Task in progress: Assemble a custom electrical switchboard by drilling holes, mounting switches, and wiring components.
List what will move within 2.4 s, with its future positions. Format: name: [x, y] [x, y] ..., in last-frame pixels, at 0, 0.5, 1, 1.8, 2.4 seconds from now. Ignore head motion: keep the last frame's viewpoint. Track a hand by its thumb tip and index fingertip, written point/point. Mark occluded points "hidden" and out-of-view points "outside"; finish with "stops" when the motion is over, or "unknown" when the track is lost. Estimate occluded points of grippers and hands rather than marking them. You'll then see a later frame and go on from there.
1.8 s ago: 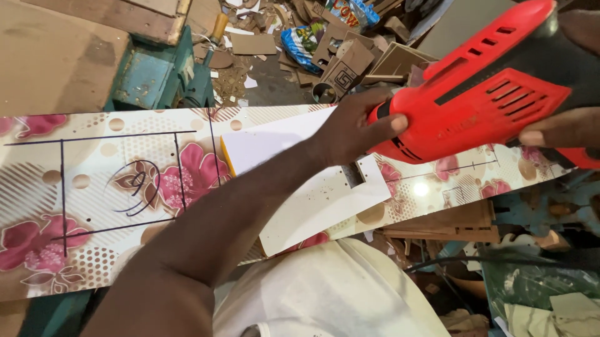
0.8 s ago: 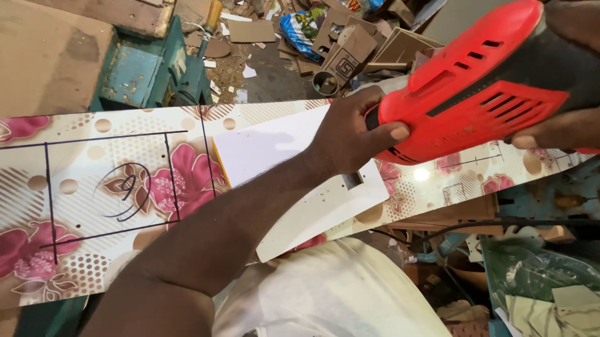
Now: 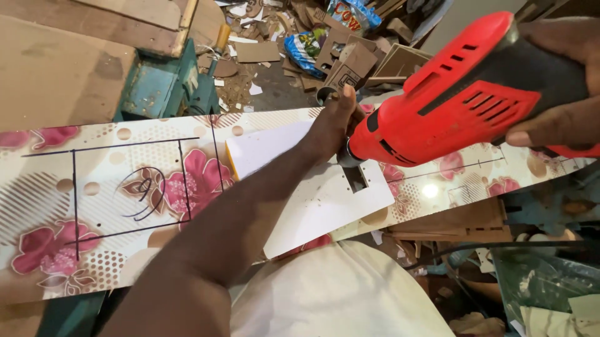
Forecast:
red electric drill: [469, 101] [501, 82] [481, 83] [479, 86] [459, 82]
left hand: [345, 87]/[365, 129] [374, 111]/[394, 98] [391, 135]/[399, 91] [392, 133]/[399, 91] [398, 116]/[398, 87]
right hand: [506, 142]/[485, 69] [520, 139]/[495, 66] [526, 124]/[497, 48] [518, 126]/[500, 51] [494, 126]/[469, 44]

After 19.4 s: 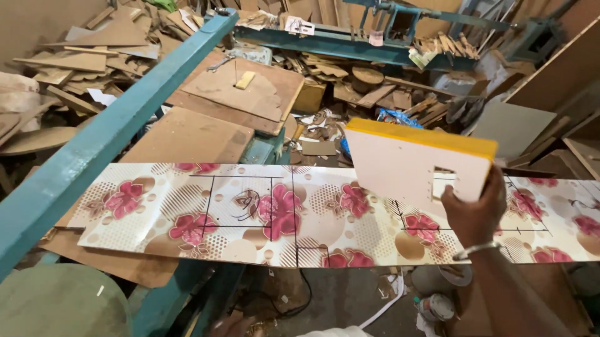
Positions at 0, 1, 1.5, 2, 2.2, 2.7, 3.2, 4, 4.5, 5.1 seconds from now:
white switchboard box with yellow sides: [417, 164] [192, 276] [194, 266] [195, 254] [193, 250] [192, 242] [176, 240] [175, 248] [162, 241] [163, 245]
small white laminated wood piece: [245, 81] [245, 81] [245, 81] [248, 91] [252, 100] [239, 171] [192, 266] [214, 217] [210, 280] [228, 206]
left hand: [263, 323]/[258, 315] [198, 328]/[191, 306] unknown
right hand: [446, 187]/[479, 165] [272, 147]/[268, 136] [256, 101]/[251, 83] [260, 105]/[265, 88] [274, 106]/[270, 92] [267, 178]/[271, 179] [234, 254]/[238, 242] [243, 233]/[248, 228] [246, 251]/[246, 235] [257, 214]/[262, 207]

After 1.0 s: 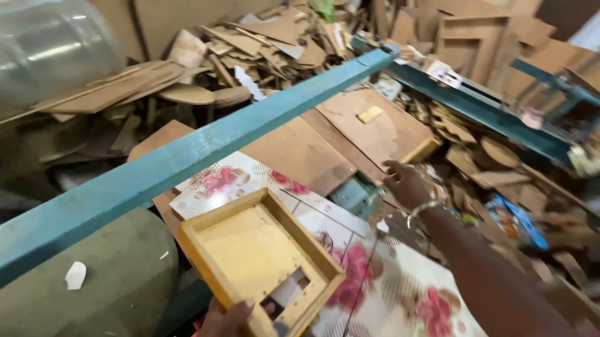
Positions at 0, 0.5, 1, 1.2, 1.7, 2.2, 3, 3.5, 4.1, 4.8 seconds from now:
white switchboard box with yellow sides: [261, 262] [268, 255] [275, 247] [276, 243] [284, 240] [274, 232] [267, 236] [260, 224] [260, 228] [269, 233]
small white laminated wood piece: [370, 114] [370, 114] [386, 116] [387, 127] [372, 208] [303, 284] [324, 235] [289, 288] [341, 232] [336, 231]
right hand: [384, 180]/[384, 167] [382, 125]/[385, 106] [384, 131]/[396, 116] [399, 138]/[401, 122] [373, 213]/[374, 215] [314, 273]/[321, 263] [323, 252]/[328, 248] [315, 268]/[322, 253] [344, 241]/[350, 236] [342, 234]/[342, 230]

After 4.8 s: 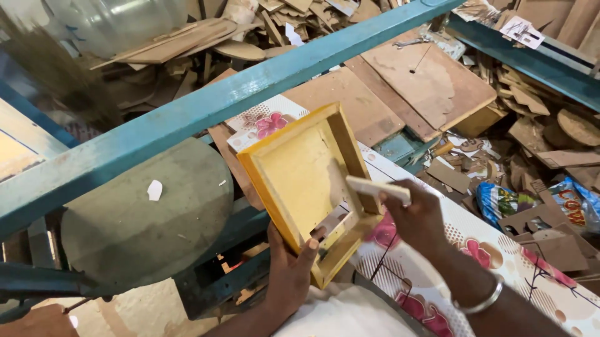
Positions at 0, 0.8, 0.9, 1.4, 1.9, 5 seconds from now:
white switchboard box with yellow sides: [309, 189] [314, 200] [313, 201] [336, 190] [334, 197] outside
small white laminated wood piece: [378, 190] [367, 195] [376, 215] [328, 241] [332, 260] hidden
left hand: [311, 239]/[285, 215] [308, 241]/[288, 216] [302, 239]/[283, 214] [315, 241]/[299, 209] [311, 247]/[297, 217] unknown
right hand: [380, 199]/[380, 196] [388, 209]/[374, 189] [391, 223]/[379, 205] [355, 249]/[329, 227] [354, 269]/[333, 253] unknown

